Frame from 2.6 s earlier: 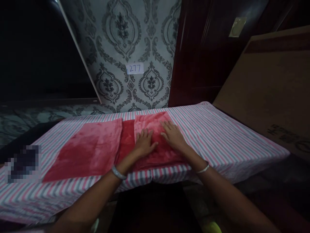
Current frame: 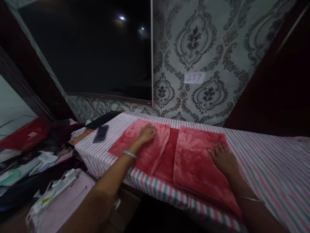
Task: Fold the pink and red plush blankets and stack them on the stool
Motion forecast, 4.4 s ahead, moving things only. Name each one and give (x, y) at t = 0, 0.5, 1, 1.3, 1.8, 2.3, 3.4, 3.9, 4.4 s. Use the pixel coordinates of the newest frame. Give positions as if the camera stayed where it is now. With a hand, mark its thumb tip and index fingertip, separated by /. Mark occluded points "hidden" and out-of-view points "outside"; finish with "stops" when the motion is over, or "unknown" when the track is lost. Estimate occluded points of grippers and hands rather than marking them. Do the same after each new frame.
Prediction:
pink-red plush blanket: (167, 155) (167, 155) (167, 155) (167, 155) (167, 155) (167, 155) (171, 151) (167, 149) (143, 145)
left hand: (155, 132)/(154, 128) (127, 138)/(124, 139) (132, 131)/(129, 125) (158, 128)/(156, 122) (162, 129)/(159, 125) (175, 159)/(175, 146) (169, 165)/(172, 150) (174, 171)/(178, 164) (128, 125)/(134, 130)

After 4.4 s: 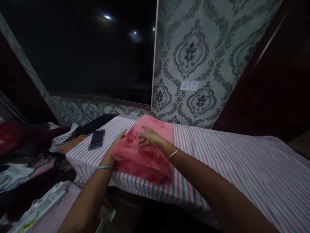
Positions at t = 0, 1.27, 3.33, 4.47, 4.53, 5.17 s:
pink-red plush blanket: (144, 149) (144, 144) (172, 152) stops
right hand: (136, 133)/(142, 125) (161, 156)/(161, 147) (283, 177)/(285, 170) (206, 166)/(202, 166) (205, 166)/(201, 164) (212, 166)/(208, 160)

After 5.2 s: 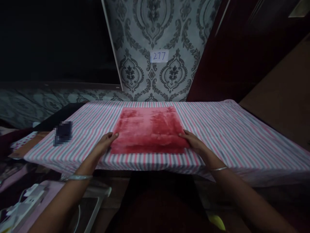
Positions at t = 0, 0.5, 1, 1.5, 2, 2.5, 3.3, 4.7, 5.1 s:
left hand: (121, 132)/(116, 133) (120, 135)/(116, 136) (118, 136)/(114, 135) (121, 134)/(121, 133) (123, 137)/(122, 135) (125, 133)/(120, 129) (174, 135)/(176, 134) (157, 137)/(156, 129) (147, 140)/(148, 131)
right hand: (179, 133)/(177, 129) (180, 135)/(181, 129) (178, 138)/(181, 130) (178, 138)/(177, 134) (182, 139)/(179, 134) (188, 140)/(186, 136) (191, 133)/(185, 136) (176, 127)/(175, 116) (179, 132)/(181, 122)

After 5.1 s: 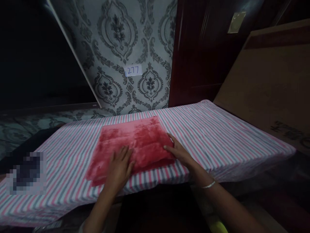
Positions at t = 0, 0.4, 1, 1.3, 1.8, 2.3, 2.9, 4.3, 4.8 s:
left hand: (132, 160)/(133, 149) (116, 165)/(116, 154) (123, 137)/(120, 128) (119, 134)/(116, 129) (113, 134)/(112, 130) (126, 129)/(128, 128) (151, 130)/(156, 129) (107, 128)/(105, 132) unknown
right hand: (163, 145)/(165, 133) (165, 148)/(166, 138) (144, 132)/(145, 120) (141, 129)/(144, 123) (143, 130)/(145, 123) (162, 132)/(160, 131) (161, 134)/(159, 135) (151, 121)/(152, 122) unknown

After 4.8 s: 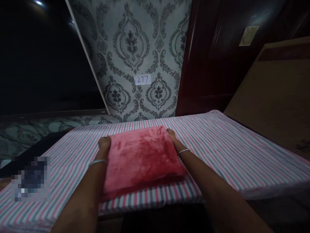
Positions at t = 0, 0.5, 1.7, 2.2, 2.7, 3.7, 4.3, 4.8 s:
pink-red plush blanket: (141, 159) (139, 159) (138, 159) (140, 158) (138, 157) (136, 155) (141, 155) (141, 156)

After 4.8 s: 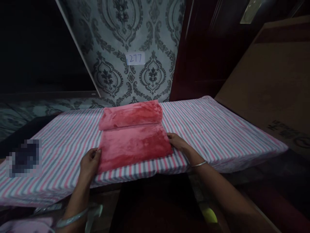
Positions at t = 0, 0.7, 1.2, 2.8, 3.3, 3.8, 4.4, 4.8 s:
left hand: (101, 150)/(100, 152) (97, 156)/(99, 160) (101, 160)/(97, 163) (101, 129)/(102, 133) (106, 126)/(104, 127) (103, 131)/(102, 133) (99, 159)/(96, 165) (98, 165)/(96, 167)

